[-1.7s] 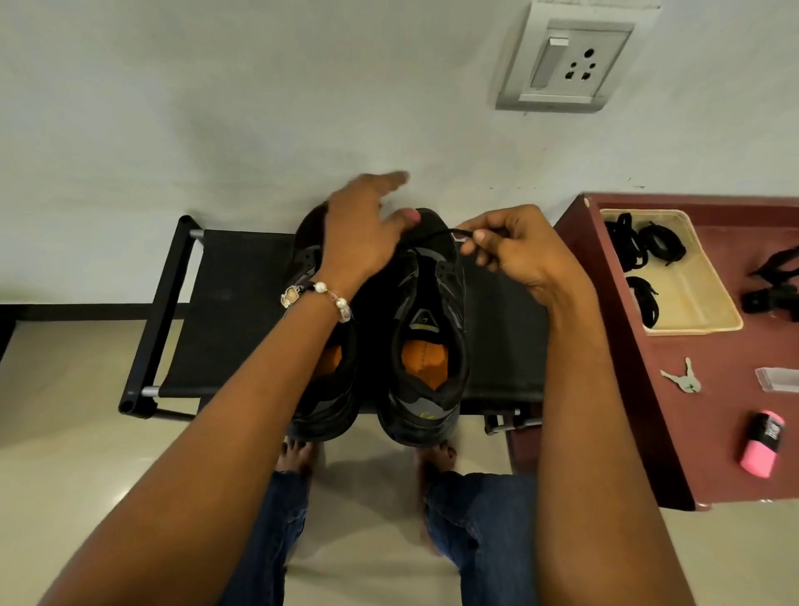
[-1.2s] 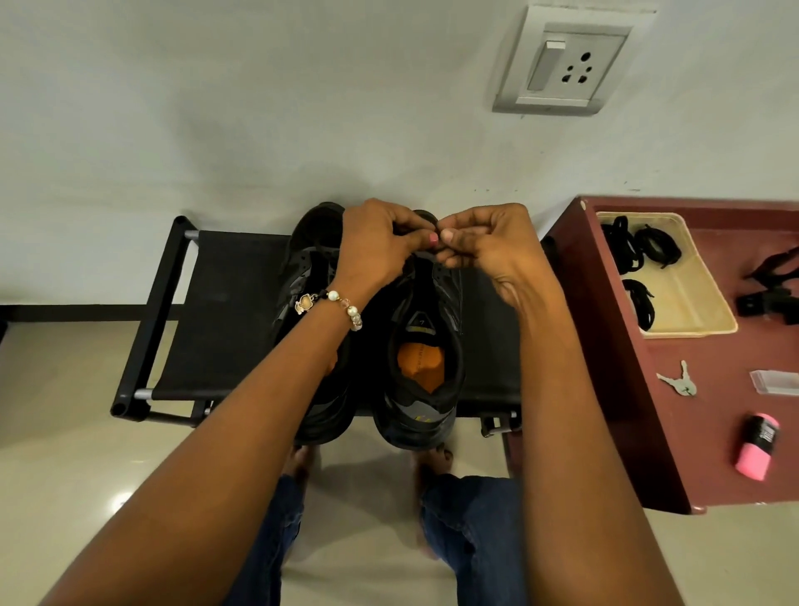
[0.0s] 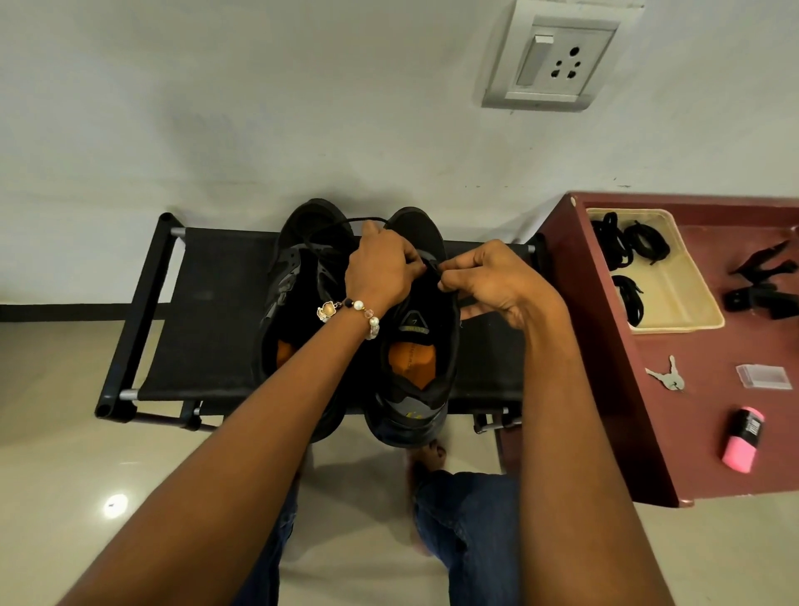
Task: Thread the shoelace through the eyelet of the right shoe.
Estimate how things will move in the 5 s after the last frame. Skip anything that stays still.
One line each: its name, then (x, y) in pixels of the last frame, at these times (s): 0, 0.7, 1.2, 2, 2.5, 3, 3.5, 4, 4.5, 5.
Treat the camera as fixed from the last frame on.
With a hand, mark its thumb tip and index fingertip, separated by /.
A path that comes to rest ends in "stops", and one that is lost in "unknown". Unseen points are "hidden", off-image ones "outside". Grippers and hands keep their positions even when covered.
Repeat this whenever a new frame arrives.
black shoelace: (372, 221) (425, 261) (438, 262) (417, 214) (411, 172) (444, 86) (430, 195) (454, 84) (463, 103) (441, 183)
left hand: (421, 258)/(416, 258) (408, 259)/(411, 253) (426, 263)/(425, 254) (422, 218)/(442, 233) (400, 104)/(429, 122) outside (375, 221)/(342, 221) (426, 296)/(415, 282) (447, 185)/(465, 207) (440, 91)/(463, 108)
right hand: (441, 288)/(432, 283) (433, 264)/(433, 262) (451, 251)/(447, 260) (417, 211)/(415, 214) (415, 276)/(429, 248) (413, 187)/(389, 186) (445, 203)/(425, 206) outside (544, 30)/(522, 39) (390, 280)/(434, 268)

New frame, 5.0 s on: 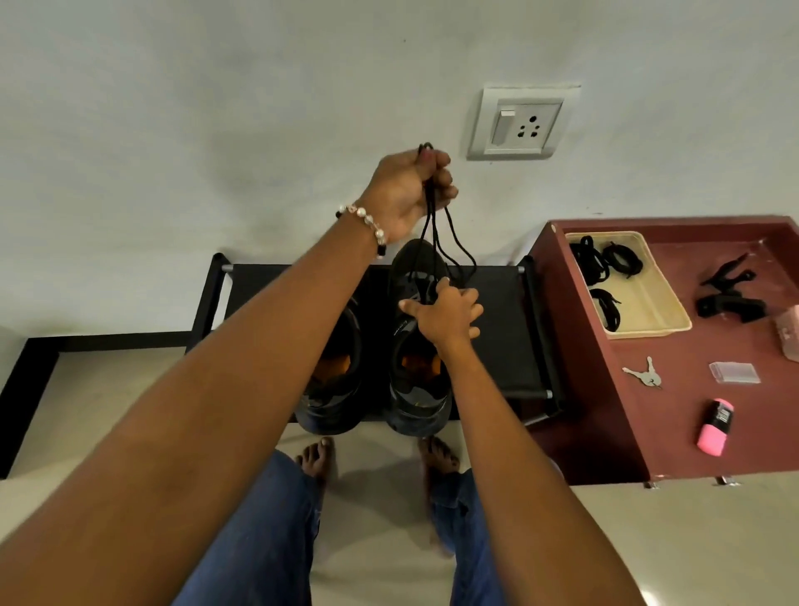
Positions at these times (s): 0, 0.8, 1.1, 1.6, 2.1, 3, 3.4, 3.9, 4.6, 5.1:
black shoelace: (434, 222) (400, 203) (411, 188) (445, 225) (394, 273) (418, 265) (417, 275) (418, 280) (416, 288) (411, 286)
left hand: (430, 157)/(447, 169) (406, 132)/(426, 145) (405, 123)/(426, 134) (429, 223)/(427, 198) (399, 251)/(401, 262) (414, 265)/(417, 263) (402, 264)/(411, 256) (432, 294)/(412, 287) (417, 291)/(404, 278) (401, 282)/(402, 276)
right hand: (399, 299)/(436, 289) (414, 216)/(419, 206) (415, 228)/(413, 225) (452, 225)/(446, 216) (467, 263)/(471, 255) (419, 267)/(419, 256) (430, 275)/(431, 253) (425, 272)/(421, 267) (418, 287)/(415, 287) (422, 283)/(412, 292)

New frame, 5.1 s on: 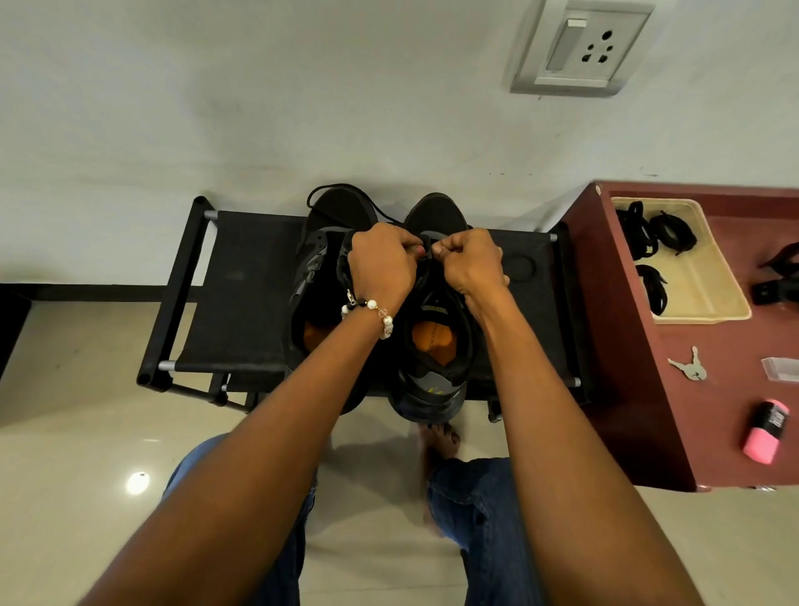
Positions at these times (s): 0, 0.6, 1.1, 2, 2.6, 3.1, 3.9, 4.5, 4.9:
black shoelace: (428, 249) (408, 228) (420, 253) (430, 247) (389, 186) (393, 211) (417, 241) (426, 177) (393, 194)
left hand: (417, 243)/(417, 235) (385, 207)/(395, 211) (417, 257)/(403, 252) (430, 246)/(421, 235) (371, 156)/(383, 161) (389, 161)/(381, 209) (401, 247)/(398, 228) (426, 148)/(443, 164) (355, 153)/(357, 156)
right hand: (440, 246)/(428, 256) (434, 283)/(460, 286) (446, 284)/(458, 289) (446, 288)/(459, 289) (445, 286)/(456, 294) (444, 285)/(463, 285) (446, 285)/(457, 290) (404, 240)/(409, 214) (476, 238)/(475, 248)

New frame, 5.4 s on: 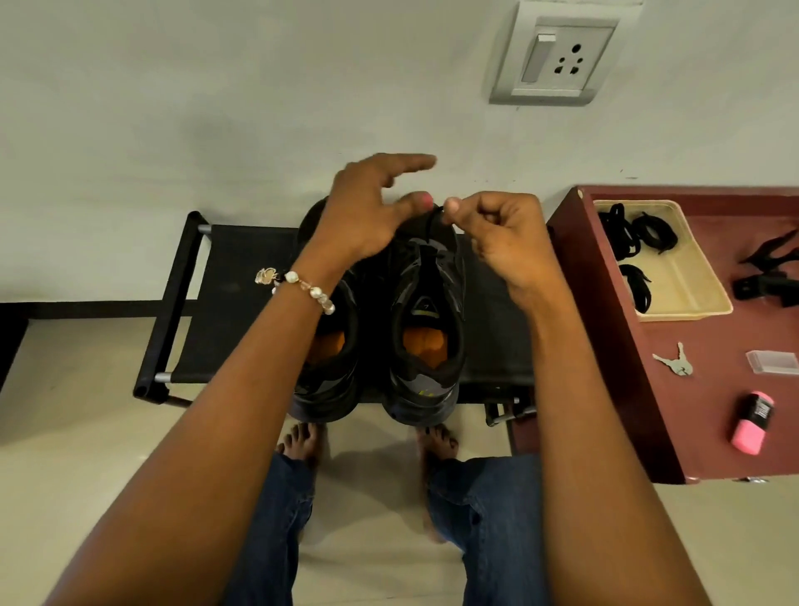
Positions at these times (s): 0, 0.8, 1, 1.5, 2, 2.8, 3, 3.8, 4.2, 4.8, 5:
black shoelace: (437, 216) (447, 231) (443, 226) (435, 256) (443, 263) (452, 261) (500, 230) (532, 221) (456, 266) (474, 248) (472, 259)
left hand: (426, 199)/(430, 173) (444, 245)/(451, 210) (440, 231)/(441, 212) (427, 248)/(423, 254) (433, 257)/(433, 259) (441, 256)/(440, 251) (439, 275)/(410, 249) (422, 291)/(400, 273) (418, 292)/(395, 267) stops
right hand: (453, 201)/(447, 222) (457, 225)/(463, 228) (444, 218)/(452, 228) (449, 287)/(453, 285) (455, 281)/(452, 291) (466, 248)/(461, 266) (550, 216)/(536, 209) (576, 179)/(566, 185) (456, 271)/(458, 275) (467, 238)/(469, 243) (453, 259)/(468, 282)

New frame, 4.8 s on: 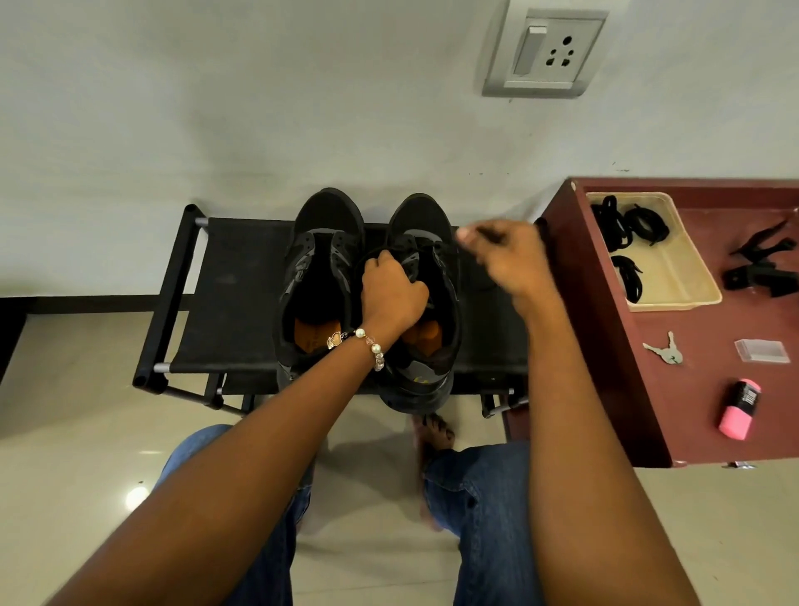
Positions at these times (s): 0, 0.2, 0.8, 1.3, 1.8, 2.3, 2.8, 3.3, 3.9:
black shoelace: (468, 239) (466, 250) (461, 253) (426, 235) (416, 255) (413, 254) (415, 254) (415, 253) (364, 201)
left hand: (413, 282)/(391, 257) (409, 282)/(389, 256) (408, 284)/(398, 277) (419, 267)/(406, 247) (411, 263)/(402, 244) (397, 250)/(403, 244) (403, 250)/(404, 242) (406, 245)/(408, 240) (319, 174)/(325, 167)
right hand: (460, 229)/(463, 234) (447, 250)/(462, 273) (472, 243)/(499, 255) (437, 242)/(428, 237) (425, 251)/(424, 258) (420, 263)/(424, 261) (415, 258)/(418, 263) (410, 253)/(415, 268) (421, 299)/(461, 278)

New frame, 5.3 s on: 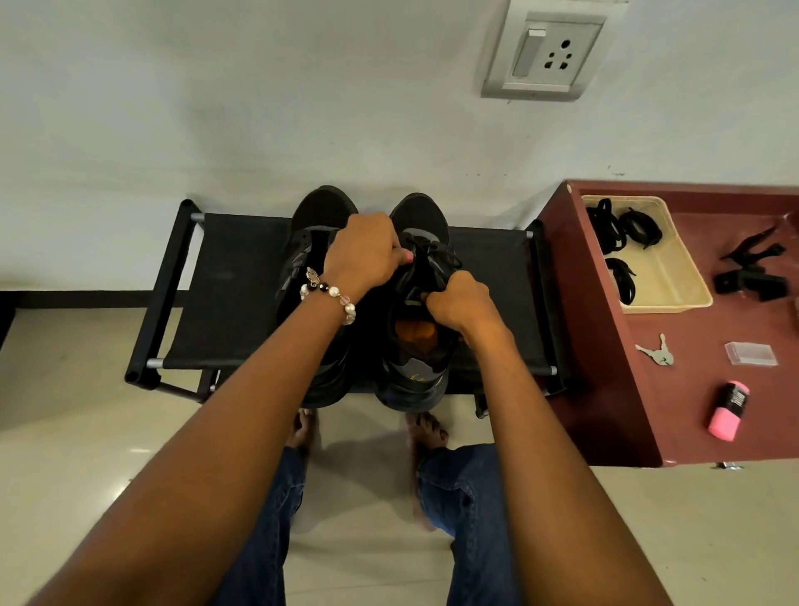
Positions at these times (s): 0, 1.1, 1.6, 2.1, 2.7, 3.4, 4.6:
black shoelace: (415, 254) (408, 251) (400, 240) (406, 250) (406, 242) (421, 190) (404, 187)
left hand: (407, 254)/(394, 260) (393, 247)/(381, 258) (378, 220)/(378, 237) (383, 243)/(375, 258) (391, 236)/(383, 255) (415, 165)/(430, 162) (349, 157)/(346, 157)
right hand: (425, 296)/(435, 295) (432, 292)/(438, 296) (433, 293)/(442, 297) (431, 295)/(437, 300) (432, 294)/(438, 301) (399, 232)/(401, 223) (476, 212)/(466, 224)

